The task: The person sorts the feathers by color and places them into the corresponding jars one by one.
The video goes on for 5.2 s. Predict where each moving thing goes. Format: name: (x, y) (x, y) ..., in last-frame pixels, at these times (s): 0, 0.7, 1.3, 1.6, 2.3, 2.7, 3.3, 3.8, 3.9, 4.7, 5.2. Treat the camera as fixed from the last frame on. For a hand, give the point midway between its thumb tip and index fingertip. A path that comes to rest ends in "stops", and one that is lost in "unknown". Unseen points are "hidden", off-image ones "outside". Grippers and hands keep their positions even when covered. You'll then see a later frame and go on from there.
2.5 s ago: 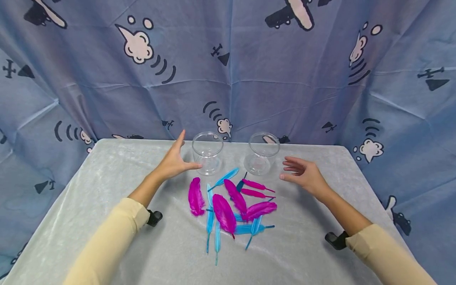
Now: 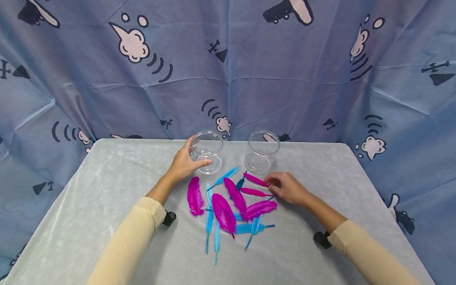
small magenta feather: (256, 180) (247, 165) (236, 140) (232, 136) (213, 139) (208, 142) (208, 157) stops
right hand: (274, 186) (267, 170) (257, 148) (253, 142) (232, 143) (225, 143) (225, 142) (239, 148) (243, 153) (263, 181) (270, 191)

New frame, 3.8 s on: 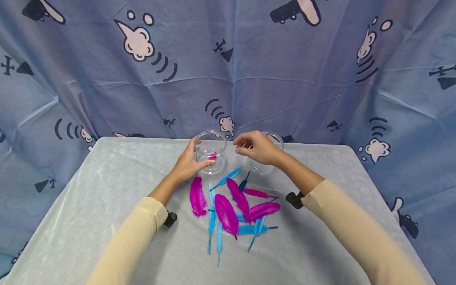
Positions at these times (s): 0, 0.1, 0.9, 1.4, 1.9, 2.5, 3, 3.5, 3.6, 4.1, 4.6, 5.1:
small magenta feather: (256, 193) (256, 193) (256, 193) (256, 193) (257, 195) (257, 188) (256, 182) (247, 166) (244, 162) (233, 141) (221, 138) (217, 141)
right hand: (243, 149) (247, 154) (267, 182) (274, 193) (275, 194) (275, 193) (274, 180) (265, 163) (263, 159) (253, 140) (240, 136) (234, 140)

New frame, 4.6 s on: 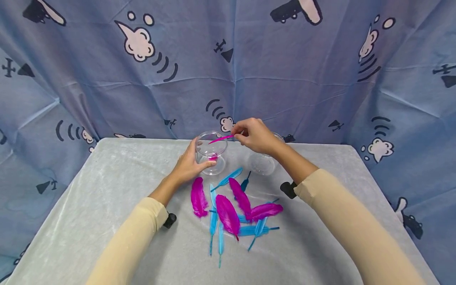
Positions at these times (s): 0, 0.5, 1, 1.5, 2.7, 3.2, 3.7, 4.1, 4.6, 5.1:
small magenta feather: (222, 139) (218, 141) (219, 150) (218, 160) stops
large magenta feather: (266, 211) (266, 211) (266, 211) (266, 211) (266, 211) (264, 211) (265, 211) (263, 211) (262, 208) (260, 198)
right hand: (241, 136) (235, 140) (230, 142) (240, 150) (275, 198) (278, 207) (278, 208) (278, 208) (278, 203) (277, 192)

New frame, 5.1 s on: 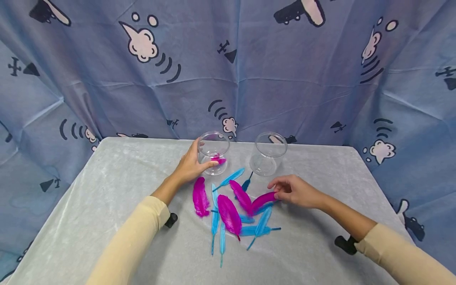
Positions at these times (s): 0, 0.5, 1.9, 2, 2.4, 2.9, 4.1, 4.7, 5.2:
large magenta feather: (262, 199) (257, 180) (224, 138) (223, 140) (217, 147) (219, 149) stops
right hand: (279, 193) (274, 174) (242, 131) (240, 133) (233, 139) (230, 141) (242, 165) (243, 177) (242, 181)

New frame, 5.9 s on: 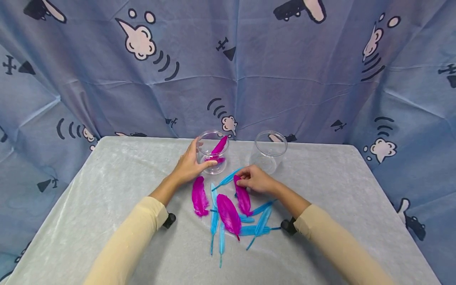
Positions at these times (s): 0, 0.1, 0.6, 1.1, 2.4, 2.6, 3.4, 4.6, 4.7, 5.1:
large magenta feather: (243, 196) (243, 195) (239, 182) (234, 173) (226, 135) (223, 138) (214, 145) (210, 149) stops
right hand: (244, 181) (245, 181) (249, 168) (247, 157) (247, 123) (244, 125) (230, 134) (232, 147) (232, 154) (237, 173)

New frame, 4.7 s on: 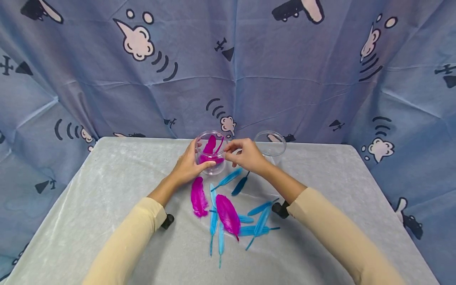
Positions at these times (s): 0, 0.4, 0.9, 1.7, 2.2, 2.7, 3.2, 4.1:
wide magenta feather: (227, 215) (227, 215) (227, 215) (227, 215) (228, 216) (229, 215) (230, 205) (229, 170)
right hand: (231, 154) (236, 174) (234, 189) (231, 197) (230, 197) (230, 197) (232, 187) (236, 153)

